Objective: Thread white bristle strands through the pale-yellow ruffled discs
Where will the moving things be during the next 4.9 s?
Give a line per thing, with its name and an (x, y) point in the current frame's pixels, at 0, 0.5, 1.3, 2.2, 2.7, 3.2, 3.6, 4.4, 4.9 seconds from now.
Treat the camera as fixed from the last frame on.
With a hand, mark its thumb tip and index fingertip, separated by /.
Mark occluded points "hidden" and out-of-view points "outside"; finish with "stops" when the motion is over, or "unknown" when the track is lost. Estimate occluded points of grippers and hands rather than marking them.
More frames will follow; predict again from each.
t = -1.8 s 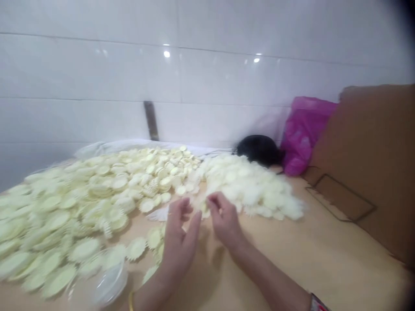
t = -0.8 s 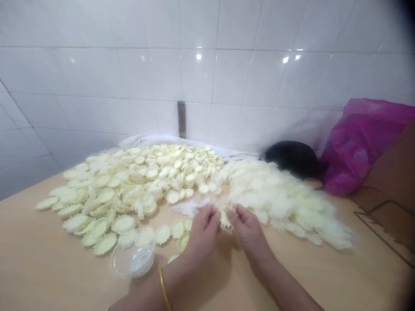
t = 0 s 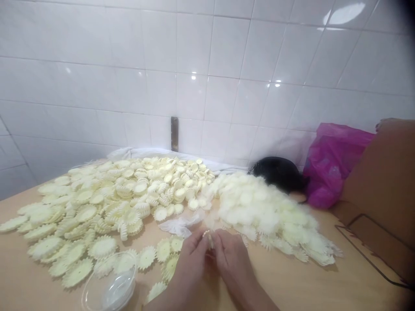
pale-yellow ruffled disc: (209, 238) (215, 241) (210, 249) (214, 243) (202, 235) (217, 248) (216, 249) (225, 260) (234, 271)
left hand: (215, 235)/(218, 241) (215, 244)/(219, 238) (211, 233)/(209, 241) (210, 245)/(206, 237) (201, 237)/(197, 229) (213, 249)/(213, 233) (214, 249)/(212, 240) (229, 262)/(227, 267) (233, 275)/(241, 279)
right hand: (213, 234)/(216, 255) (218, 230)/(224, 253) (213, 246)/(213, 247) (219, 231)/(227, 240) (238, 217)/(246, 227) (230, 234)/(230, 239) (225, 238)/(228, 241) (244, 218)/(241, 222) (200, 230)/(194, 227)

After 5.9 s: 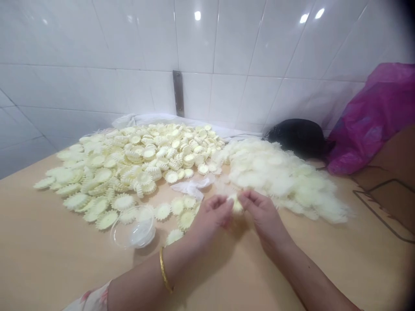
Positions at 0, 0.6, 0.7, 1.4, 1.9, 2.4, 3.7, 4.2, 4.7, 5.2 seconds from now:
pale-yellow ruffled disc: (236, 205) (233, 203) (234, 204) (234, 200) (226, 205) hidden (252, 213) (232, 209) stops
left hand: (234, 200)/(230, 209) (235, 202)/(231, 208) (234, 201)/(232, 204) (235, 203)/(228, 201) (231, 213)/(228, 207) (241, 208)/(236, 209) (247, 212)/(249, 223) (234, 208)/(230, 202) (236, 203)/(227, 212) (229, 194)/(227, 209)
right hand: (237, 194)/(240, 205) (236, 196)/(239, 206) (238, 197)/(238, 206) (250, 196)/(233, 182) (226, 207)/(217, 189) (255, 185)/(253, 199) (268, 186)/(256, 212) (240, 196)/(230, 195) (235, 204)/(232, 210) (235, 204)/(239, 205)

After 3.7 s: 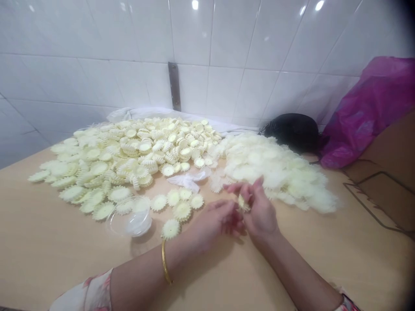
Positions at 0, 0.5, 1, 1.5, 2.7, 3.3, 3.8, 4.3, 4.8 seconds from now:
pale-yellow ruffled disc: (244, 203) (225, 200) (224, 199) (223, 198) (224, 197) (223, 203) (224, 196) (222, 195) (220, 194)
left hand: (239, 202)/(241, 212) (227, 199)/(223, 193) (229, 193)/(220, 203) (223, 185)/(221, 200) (228, 199)/(222, 203) (223, 200)/(226, 205) (224, 191)/(222, 196) (225, 190)/(218, 195) (224, 188)/(221, 201)
right hand: (260, 177)/(248, 202) (233, 187)/(224, 186) (228, 194)/(225, 200) (228, 195)/(232, 195) (230, 188)/(228, 197) (231, 200)/(227, 211) (227, 196)/(225, 197) (230, 200)/(222, 200) (232, 190)/(226, 193)

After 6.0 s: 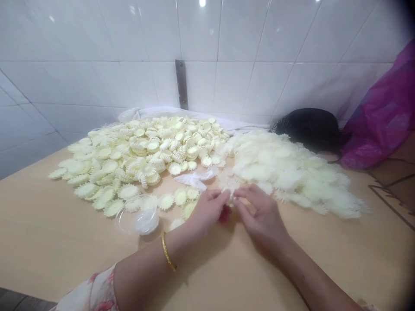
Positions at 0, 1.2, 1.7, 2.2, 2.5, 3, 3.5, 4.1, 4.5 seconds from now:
pale-yellow ruffled disc: (229, 197) (227, 199) (229, 201) (233, 205) (234, 202) (239, 201) (235, 203) (231, 197) (229, 193)
left hand: (233, 194)/(231, 209) (228, 206)/(229, 198) (232, 195)/(227, 197) (233, 207)/(231, 199) (226, 206)/(228, 193) (226, 199)/(234, 199) (235, 190)/(237, 203) (235, 195)/(232, 204) (230, 196)/(229, 189)
right hand: (239, 200)/(233, 199) (239, 194)/(238, 201) (230, 204)/(228, 201) (240, 197)/(239, 207) (241, 190)/(245, 203) (252, 181)/(258, 192) (250, 190)/(248, 194) (246, 188)/(243, 191) (270, 159)/(267, 162)

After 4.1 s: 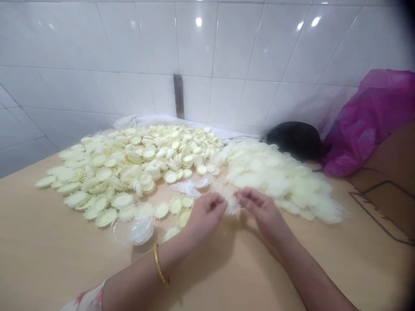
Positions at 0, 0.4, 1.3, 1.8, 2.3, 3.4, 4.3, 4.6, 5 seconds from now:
left hand: (229, 204)/(226, 213) (224, 205)/(223, 198) (223, 194)/(223, 212) (229, 202)/(223, 209) (223, 196)/(221, 211) (224, 202)/(221, 207) (230, 208)/(221, 209) (227, 205)/(217, 206) (233, 207)/(224, 214)
right hand: (239, 197)/(236, 200) (260, 169)/(258, 172) (227, 199)/(221, 196) (232, 196)/(227, 198) (229, 203)/(225, 205) (228, 197)/(224, 207) (233, 190)/(240, 207) (253, 174)/(256, 191) (275, 158)/(272, 160)

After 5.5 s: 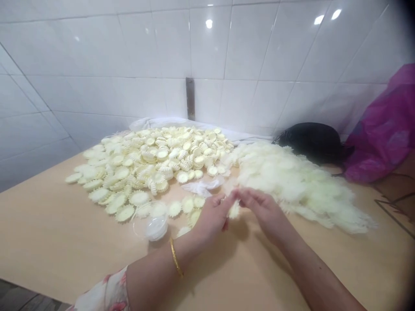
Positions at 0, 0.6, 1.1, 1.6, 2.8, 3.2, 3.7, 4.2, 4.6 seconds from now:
pale-yellow ruffled disc: (233, 209) (240, 206) (236, 207) (242, 209) (235, 200) (232, 200) (242, 207) (237, 202) (241, 207)
left hand: (236, 193)/(235, 208) (241, 208)/(237, 207) (237, 193)/(238, 208) (243, 212)/(236, 219) (238, 198)/(228, 209) (232, 189)/(230, 206) (244, 203)/(241, 204) (236, 202)/(239, 213) (243, 203)/(235, 208)
right hand: (241, 193)/(231, 196) (245, 196)/(238, 196) (236, 209)/(238, 207) (247, 198)/(249, 207) (277, 172)/(274, 162) (241, 204)/(233, 200) (244, 195)/(246, 205) (242, 207)/(245, 213) (241, 199)/(244, 206)

